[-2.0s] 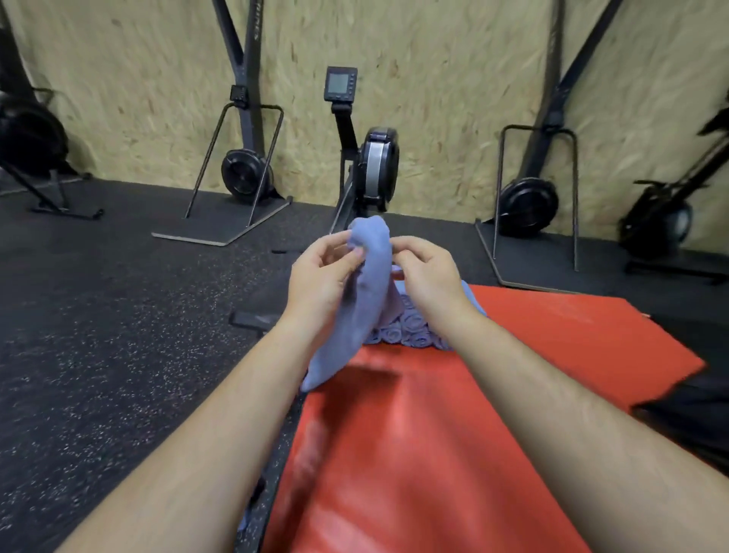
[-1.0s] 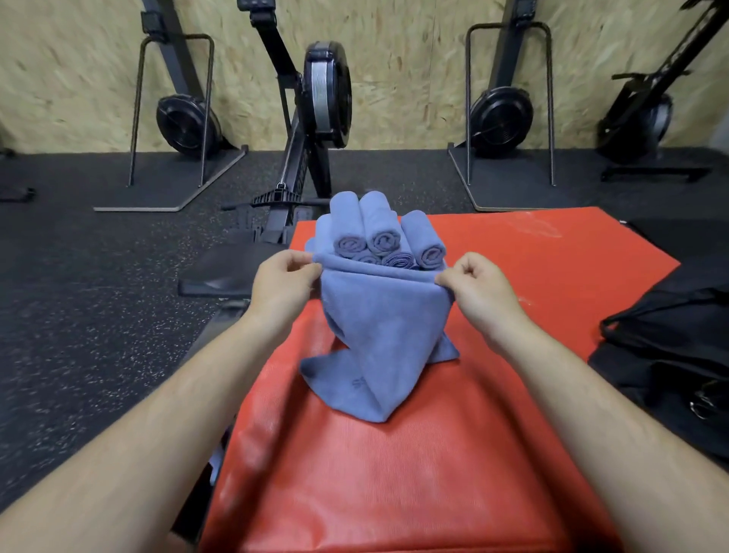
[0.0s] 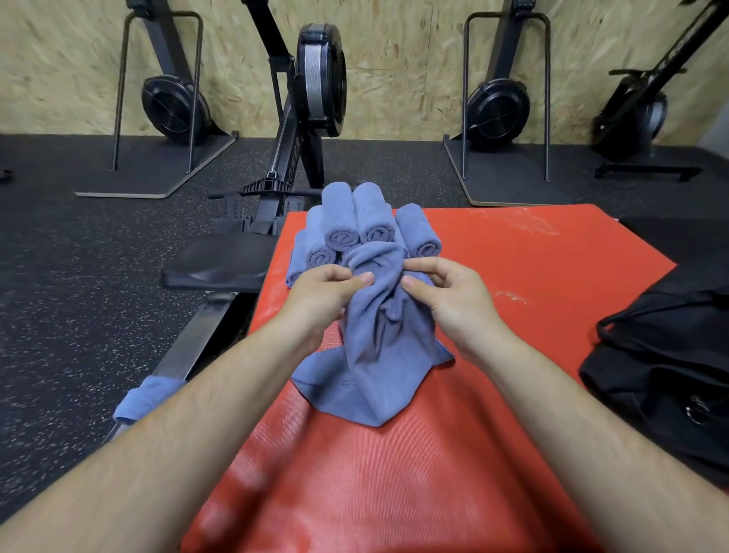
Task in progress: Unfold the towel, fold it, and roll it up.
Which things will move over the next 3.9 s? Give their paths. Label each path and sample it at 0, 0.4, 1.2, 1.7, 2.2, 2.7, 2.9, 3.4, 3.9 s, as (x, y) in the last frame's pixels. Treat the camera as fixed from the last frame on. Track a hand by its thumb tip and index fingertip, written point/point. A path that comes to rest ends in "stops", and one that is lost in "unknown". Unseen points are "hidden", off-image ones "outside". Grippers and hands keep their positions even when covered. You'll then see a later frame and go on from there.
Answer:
blue microfiber towel: (379, 336) (383, 321) (370, 362) (370, 241) (357, 224) (330, 240) (341, 218) (339, 211) (353, 275)
left hand: (372, 275)/(360, 283) (314, 252)/(295, 266) (276, 322)/(274, 324) (172, 68)/(164, 76) (143, 11)/outside (176, 24)/(178, 24) (183, 52)/(180, 34) (135, 23)/outside (210, 100)/(201, 115)
right hand: (404, 281)/(402, 267) (472, 260)/(465, 248) (465, 349)/(441, 336) (518, 84)/(496, 72) (507, 35)/(477, 29) (507, 45)/(485, 36) (516, 79)/(500, 25) (557, 72)/(549, 10) (506, 118)/(498, 120)

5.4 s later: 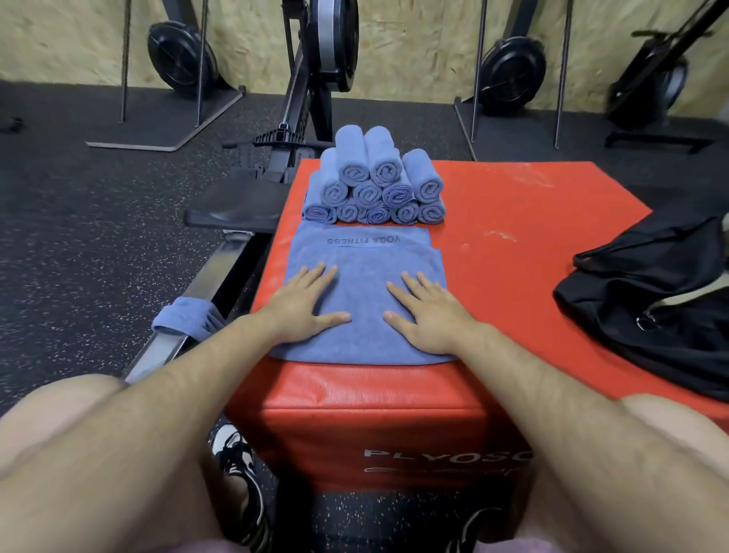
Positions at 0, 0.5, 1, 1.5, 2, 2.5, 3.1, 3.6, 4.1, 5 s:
blue microfiber towel: (362, 294) (368, 332) (371, 335) (371, 328) (367, 316) (367, 305) (362, 280) (360, 250) (372, 169) (386, 163)
left hand: (347, 319)/(333, 270) (336, 305)/(326, 287) (310, 277)/(303, 269) (299, 255)/(292, 254) (304, 244)/(300, 245) (300, 232)/(297, 233) (275, 197)/(276, 199) (239, 134)/(246, 135) (179, 33)/(179, 43) (264, 143)/(266, 145)
right hand: (387, 316)/(391, 282) (403, 327)/(403, 310) (429, 278)/(429, 266) (429, 256)/(436, 250) (423, 248)/(429, 246) (433, 230)/(435, 230) (436, 202)/(447, 210) (482, 155)/(479, 156) (549, 79)/(565, 74) (501, 152)/(499, 151)

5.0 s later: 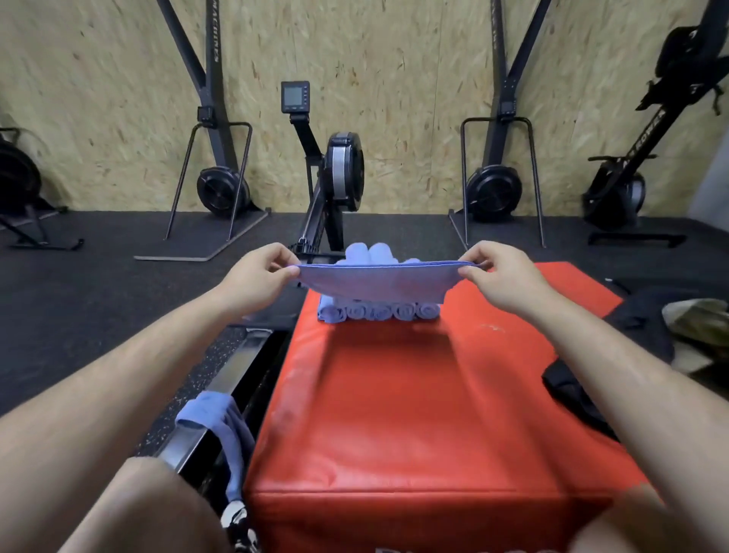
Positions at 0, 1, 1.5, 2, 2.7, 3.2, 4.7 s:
blue microfiber towel: (382, 280) (383, 403) (385, 392) (384, 387) (384, 389) (382, 385) (389, 381)
left hand: (295, 270)/(296, 272) (309, 371)/(309, 373) (321, 352)/(319, 358) (334, 353)/(330, 343) (350, 375)/(339, 353) (370, 373)/(381, 366) (363, 428)/(365, 424)
right hand: (464, 270)/(462, 270) (461, 382)/(462, 383) (451, 365)/(452, 368) (441, 354)/(450, 341) (424, 376)/(433, 358) (382, 383)/(382, 384) (425, 439)/(412, 420)

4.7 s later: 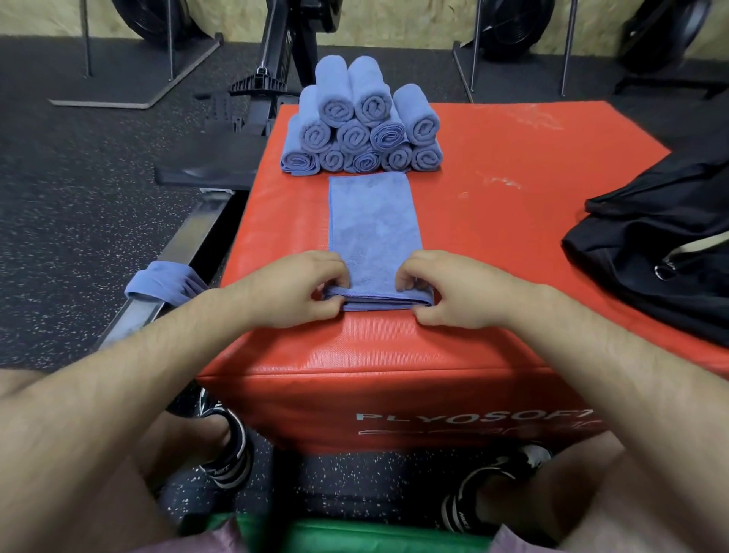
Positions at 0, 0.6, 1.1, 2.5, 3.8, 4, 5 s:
blue microfiber towel: (374, 242) (374, 236) (373, 235) (375, 249) (375, 215) (377, 214) (380, 208)
left hand: (340, 299)/(342, 294) (336, 280)/(344, 271) (336, 273)/(344, 273) (335, 268)/(346, 254) (357, 217)/(362, 217) (368, 246)/(362, 215) (376, 236)/(378, 197)
right hand: (417, 309)/(402, 289) (424, 277)/(408, 271) (420, 278)/(408, 278) (418, 276)/(409, 257) (409, 227)/(392, 220) (396, 251)/(393, 220) (384, 233)/(384, 201)

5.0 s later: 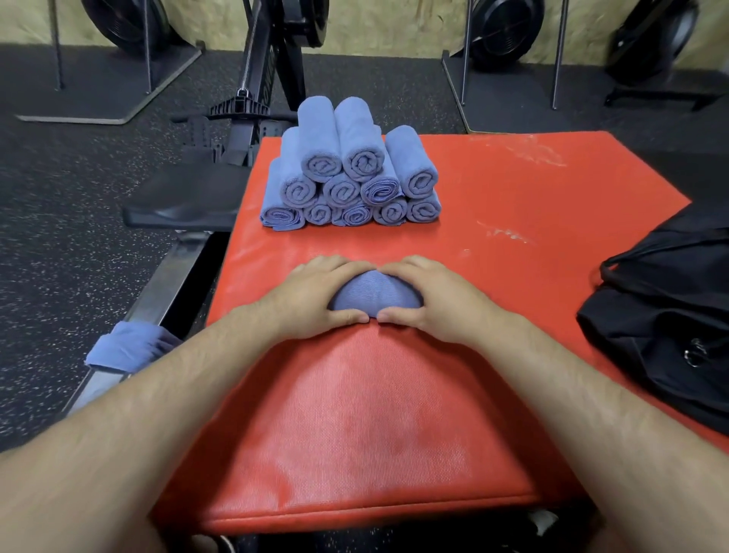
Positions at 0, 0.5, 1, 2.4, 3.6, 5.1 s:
blue microfiber towel: (375, 294) (377, 256) (382, 229) (405, 88) (397, 132) (397, 132)
blue microfiber towel: (131, 348) (131, 348) (131, 348) (131, 348) (131, 348) (98, 279)
left hand: (370, 317)/(371, 265) (352, 277)/(349, 233) (348, 248)/(344, 203) (410, 123)/(394, 90) (162, 290)/(168, 289) (37, 226)/(66, 232)
right hand: (379, 314)/(378, 271) (396, 276)/(408, 232) (411, 252)/(415, 215) (414, 104)/(421, 79) (179, 307)/(181, 294) (55, 220)/(56, 237)

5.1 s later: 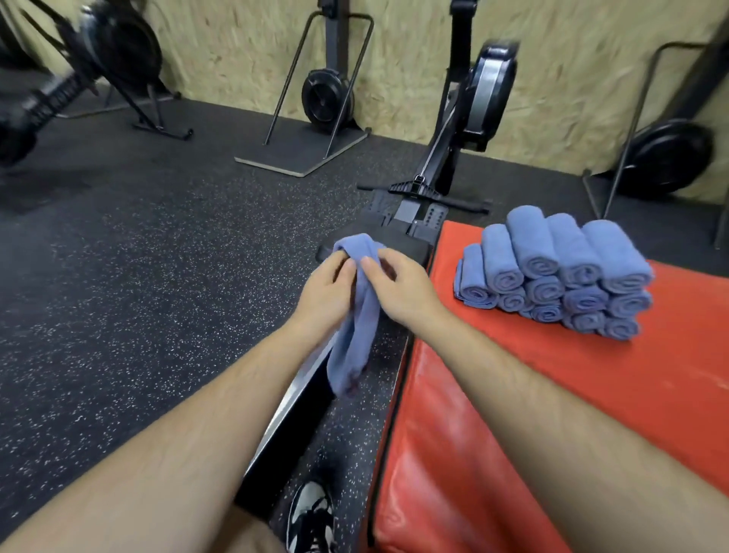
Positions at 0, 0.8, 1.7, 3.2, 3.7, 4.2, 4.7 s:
blue microfiber towel: (357, 308) (626, 377) (618, 375) outside outside outside outside
left hand: (351, 262)/(365, 271) (583, 290)/(586, 304) (525, 291)/(523, 299) (570, 142)/(591, 104) (603, 70)/(613, 38) (639, 96)/(643, 38) (574, 109)/(572, 126)
right hand: (366, 262)/(365, 275) (668, 306)/(663, 320) (709, 366)/(717, 359) outside outside outside outside

